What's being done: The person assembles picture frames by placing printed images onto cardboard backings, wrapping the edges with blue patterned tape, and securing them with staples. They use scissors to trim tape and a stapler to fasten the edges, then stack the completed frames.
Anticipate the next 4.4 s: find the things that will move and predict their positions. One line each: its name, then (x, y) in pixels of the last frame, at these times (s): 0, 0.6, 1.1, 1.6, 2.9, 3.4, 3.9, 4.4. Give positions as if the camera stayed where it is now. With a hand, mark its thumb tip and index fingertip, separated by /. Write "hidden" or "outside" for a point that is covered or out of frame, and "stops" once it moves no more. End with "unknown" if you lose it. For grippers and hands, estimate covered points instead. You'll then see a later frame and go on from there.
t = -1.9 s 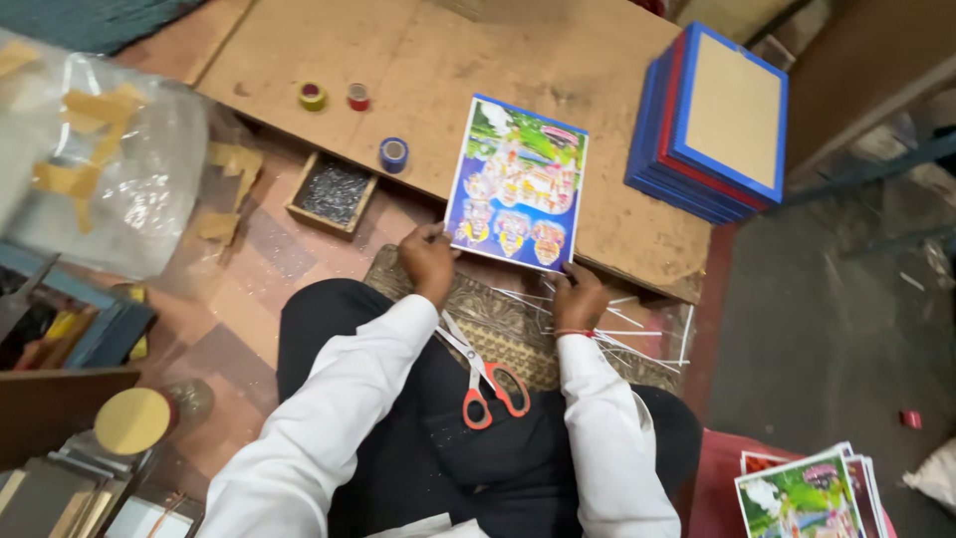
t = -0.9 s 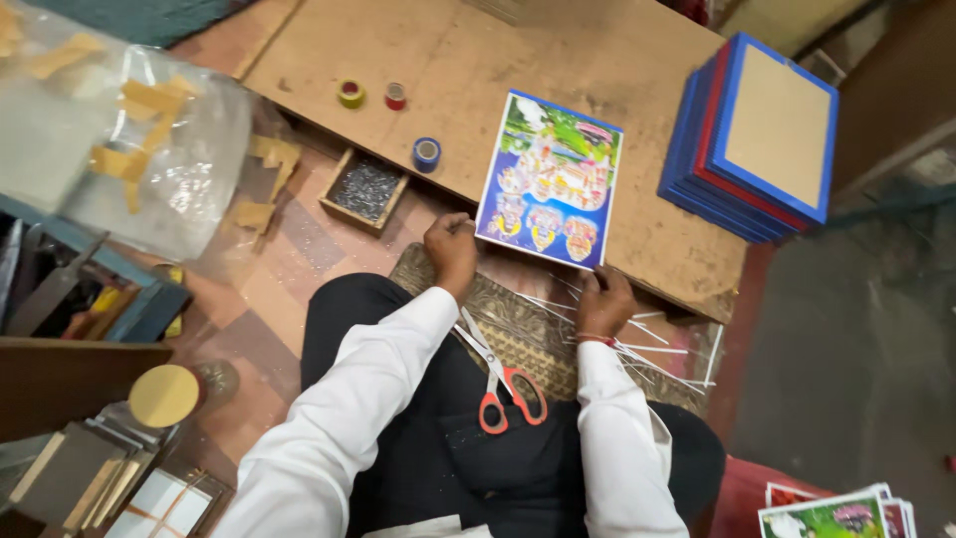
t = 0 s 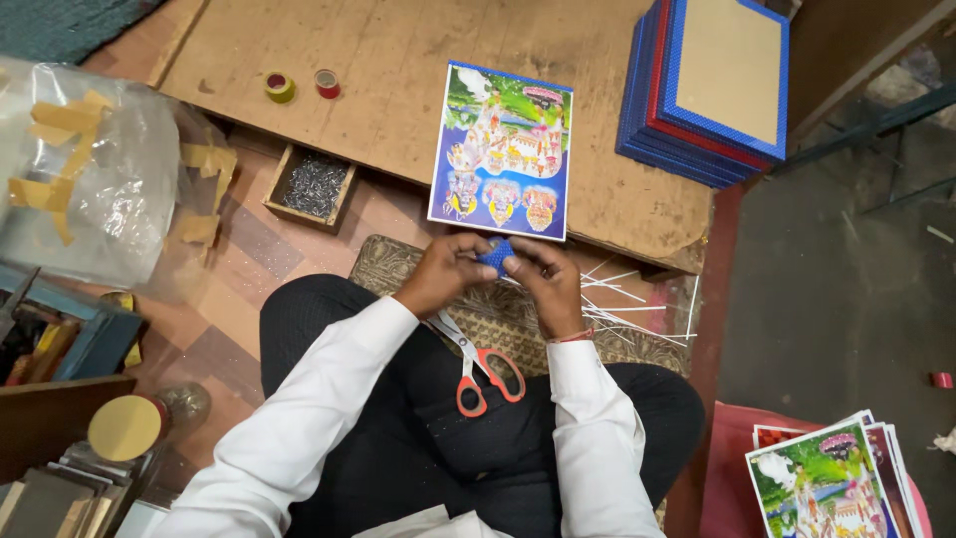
blue patterned tape roll: (497, 257) (477, 259) (418, 204) (423, 185) hidden hidden hidden hidden
left hand: (490, 274)/(490, 259) (491, 278)/(482, 265) (442, 220)/(418, 210) (443, 190)/(433, 186) (443, 182)/(436, 181) (442, 182)/(433, 182) (434, 195)/(423, 189) (428, 200)/(425, 197)
right hand: (509, 263)/(511, 244) (496, 262)/(498, 261) (545, 229)/(549, 233) (565, 212)/(568, 218) (565, 206)/(566, 215) (563, 201)/(566, 212) (567, 210)/(572, 202) (467, 246)/(478, 198)

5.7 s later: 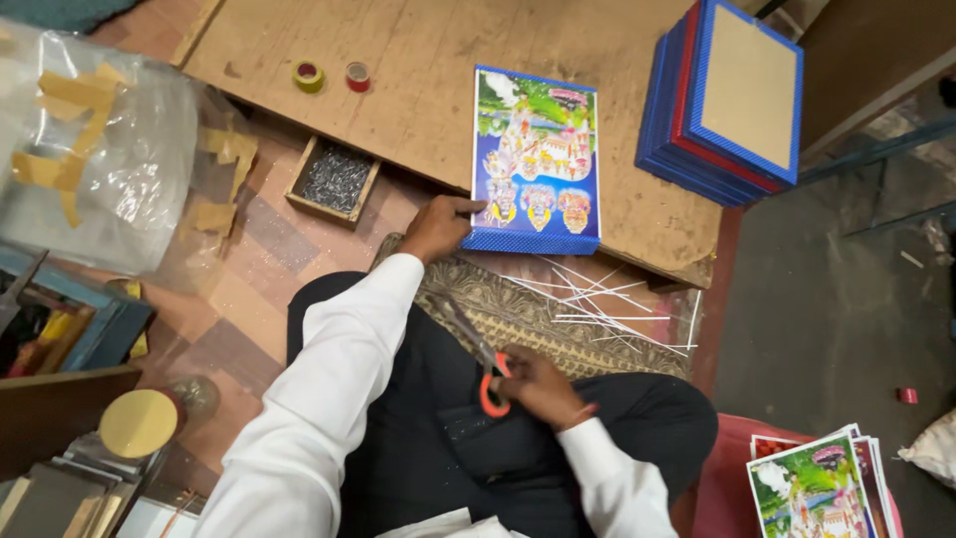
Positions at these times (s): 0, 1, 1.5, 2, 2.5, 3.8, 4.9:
deity picture frame with blue taped edges: (535, 160) (530, 157) (529, 156) (538, 147) (574, 174) (586, 288) (557, 314)
orange-handled scissors: (487, 359) (472, 304) (478, 320) (473, 307) (497, 343) stops
left hand: (464, 226)/(481, 203) (466, 222)/(477, 200) (451, 222)/(468, 199) (417, 121)/(404, 68) (449, 149)/(442, 140) (539, 219)/(529, 226) (524, 251)/(508, 260)
right hand: (494, 385)/(499, 351) (458, 311)/(452, 303) (462, 340)/(472, 315) (508, 252)/(500, 247) (545, 226)/(549, 222) (674, 283)/(672, 296) (582, 286)/(591, 271)

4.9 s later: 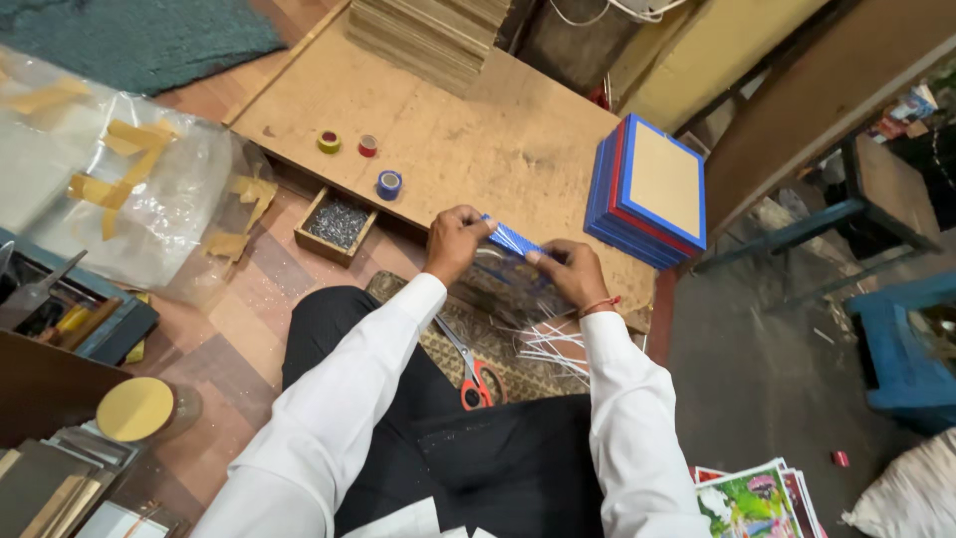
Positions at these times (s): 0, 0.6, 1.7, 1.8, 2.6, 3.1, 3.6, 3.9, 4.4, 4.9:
deity picture frame with blue taped edges: (515, 275) (509, 282) (513, 279) (518, 278) (521, 280) (518, 282) (526, 282) (525, 270) (500, 231) (499, 210)
left hand: (493, 224)/(480, 233) (488, 229)/(479, 238) (491, 224)/(483, 235) (488, 225)/(481, 234) (494, 223)/(484, 233) (493, 226)/(483, 235) (494, 226)/(484, 238) (492, 215)/(483, 226) (473, 187)/(467, 199) (470, 173)/(463, 185)
right hand: (534, 257)/(541, 252) (538, 252)/(541, 250) (562, 296)/(568, 279) (579, 289)/(603, 276) (589, 274)/(590, 276) (588, 277)/(587, 280) (588, 280)/(586, 281) (604, 274)/(618, 270) (527, 234)/(524, 230) (502, 244)/(502, 237)

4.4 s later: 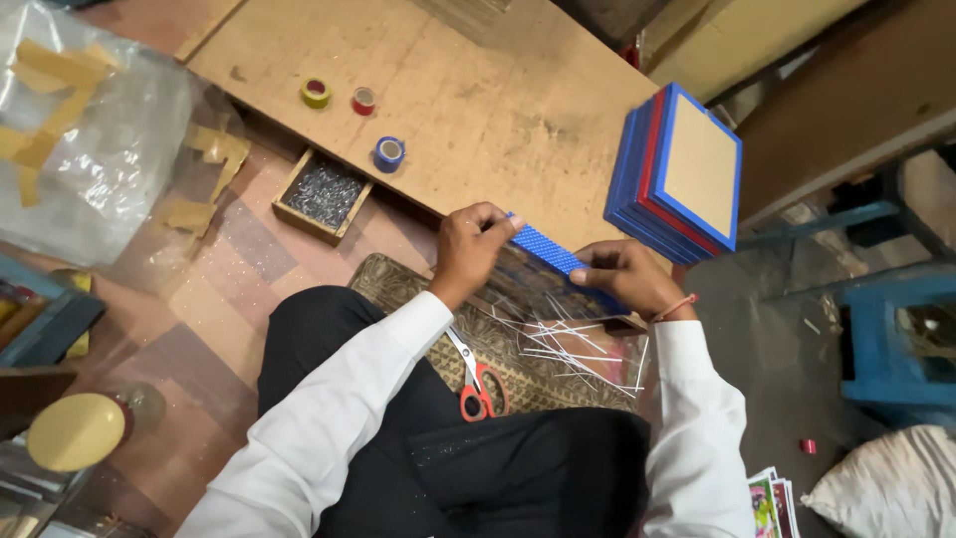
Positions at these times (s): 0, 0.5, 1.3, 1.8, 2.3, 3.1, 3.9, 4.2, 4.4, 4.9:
deity picture frame with blue taped edges: (547, 278) (559, 263) (533, 206) (532, 232) (547, 225) (519, 251) (520, 235) (521, 251) stops
left hand: (518, 221)/(507, 231) (513, 197)/(501, 209) (472, 128)/(468, 140) (481, 153)/(470, 166) (484, 145)/(476, 154) (498, 195)/(491, 199) (511, 181)/(501, 196) (532, 172)/(522, 188) (554, 182)/(545, 189) (537, 181)/(523, 177)
right hand: (576, 278)/(570, 268) (549, 296)/(549, 287) (280, 145)/(272, 134) (344, 173)/(342, 163) (324, 201)/(322, 185) (553, 258)/(552, 239) (557, 253)/(577, 227) (589, 298)/(609, 287) (596, 308)/(597, 299) (618, 293)/(618, 285)

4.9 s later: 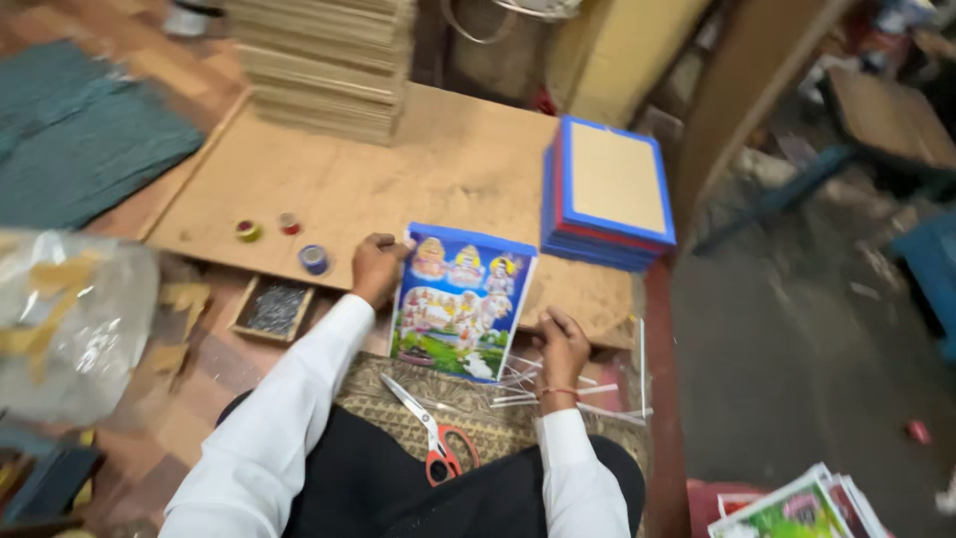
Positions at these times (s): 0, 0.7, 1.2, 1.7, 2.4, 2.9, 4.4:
deity picture frame with blue taped edges: (462, 303) (422, 304) stops
orange-handled scissors: (433, 432) (453, 433) (381, 343) (248, 405) hidden hidden hidden
left hand: (411, 237)/(402, 238) (400, 459)/(404, 440) (281, 450)/(281, 442) (94, 474)/(96, 456) (281, 224)/(281, 215) (438, 16)/(433, 9) (400, 4)/(392, 4)
right hand: (545, 317)/(549, 309) (438, 425)/(446, 415) (345, 435)/(345, 403) (282, 378)/(295, 356) (416, 204)/(428, 179) (450, 155)/(473, 152) (449, 137)/(473, 134)

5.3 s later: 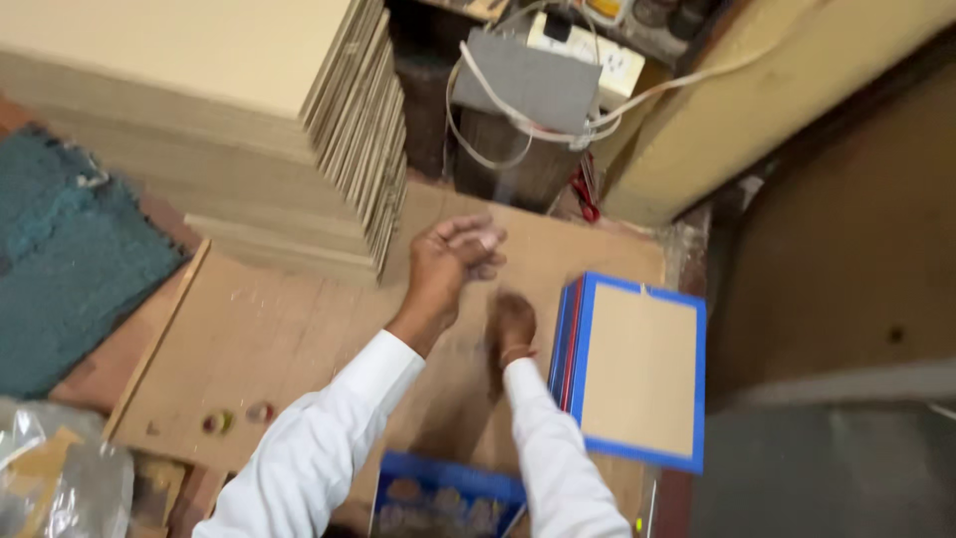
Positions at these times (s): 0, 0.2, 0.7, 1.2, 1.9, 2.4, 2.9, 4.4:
deity picture frame with blue taped edges: (448, 498) (448, 498) (433, 533) outside outside outside outside outside
clear glass strip: (502, 194) (554, 343) outside outside outside outside outside outside
left hand: (490, 237)/(486, 219) (496, 396)/(505, 371) outside/(347, 513) outside outside outside outside outside
right hand: (495, 285)/(508, 276) (519, 389)/(493, 374) outside outside outside outside outside outside

